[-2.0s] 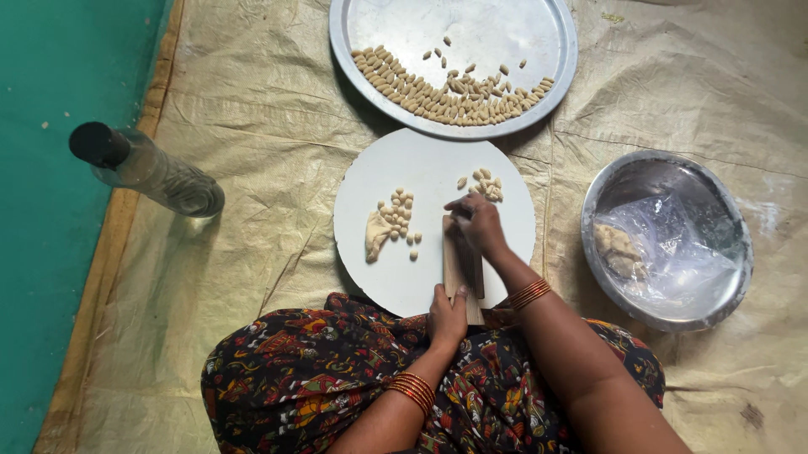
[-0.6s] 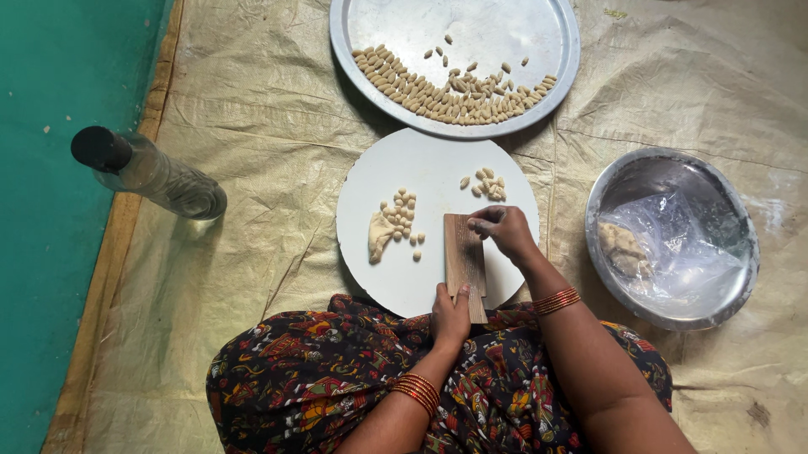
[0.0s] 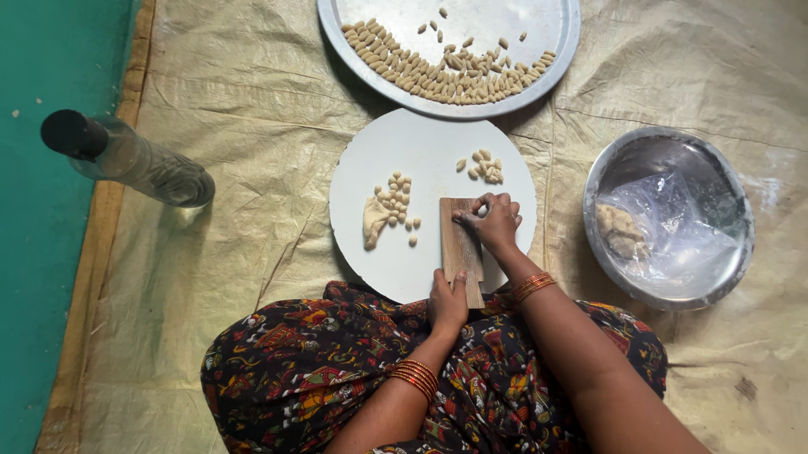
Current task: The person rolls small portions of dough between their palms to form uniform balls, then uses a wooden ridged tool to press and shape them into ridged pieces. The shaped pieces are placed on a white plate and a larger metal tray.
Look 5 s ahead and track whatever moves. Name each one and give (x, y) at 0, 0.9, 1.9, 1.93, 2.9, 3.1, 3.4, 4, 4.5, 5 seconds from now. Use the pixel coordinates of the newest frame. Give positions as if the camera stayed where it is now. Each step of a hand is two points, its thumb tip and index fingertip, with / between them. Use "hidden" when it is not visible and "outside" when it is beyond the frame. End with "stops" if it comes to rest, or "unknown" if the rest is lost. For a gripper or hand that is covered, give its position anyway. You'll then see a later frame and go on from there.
wooden ridged board: (461, 252) (461, 253) (465, 259) (465, 257) (464, 253) (468, 254) (477, 254) (461, 254) (464, 244) (462, 254)
small dough piece: (460, 216) (460, 205) (477, 176) (477, 176) hidden hidden hidden hidden hidden hidden
small dough piece: (417, 222) (417, 222) (439, 210) (444, 206) (461, 213) (465, 210) (477, 206) (462, 204) hidden hidden
small dough piece: (413, 240) (413, 240) (413, 240) (413, 240) (413, 240) (413, 240) (413, 240) (413, 240) (412, 240) (477, 208)
right hand: (452, 216)/(473, 215) (452, 211)/(458, 202) (437, 211)/(436, 205) (441, 207)/(440, 201) (459, 212)/(476, 207) (465, 205)/(482, 200) (477, 194)/(484, 191) (460, 204)/(466, 200) (419, 244)/(409, 239) (480, 207)/(481, 203)

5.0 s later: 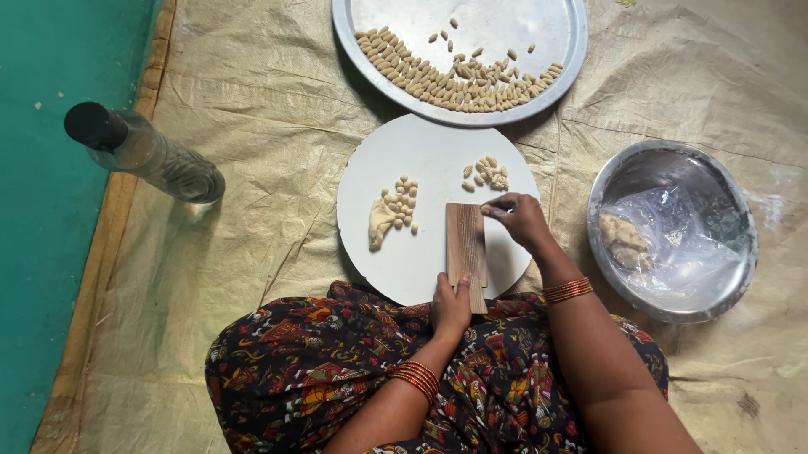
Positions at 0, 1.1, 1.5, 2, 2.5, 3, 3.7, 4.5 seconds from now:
small dough piece: (484, 211) (470, 209) (468, 211) (480, 178) (479, 182) (479, 182) hidden hidden
small dough piece: (414, 228) (414, 228) (414, 228) (414, 228) (429, 228) (480, 222) (468, 222) (473, 212)
right hand: (485, 210)/(487, 207) (471, 193)/(482, 200) (464, 215)/(471, 209) (479, 179)/(481, 174) (430, 228)/(421, 223) (477, 214)/(478, 211) (462, 217)/(484, 217) (474, 215)/(480, 207)

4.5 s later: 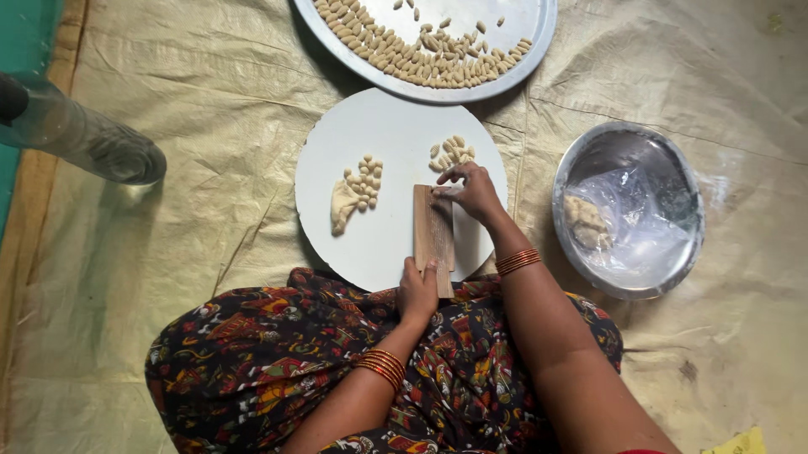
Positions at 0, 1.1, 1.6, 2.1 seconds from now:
small dough piece: (437, 192) (437, 166) stops
small dough piece: (372, 193) (382, 196) (393, 200) (437, 206)
right hand: (438, 195)/(444, 186) (392, 208)/(377, 189) (400, 205)/(393, 202) (438, 202)/(436, 199)

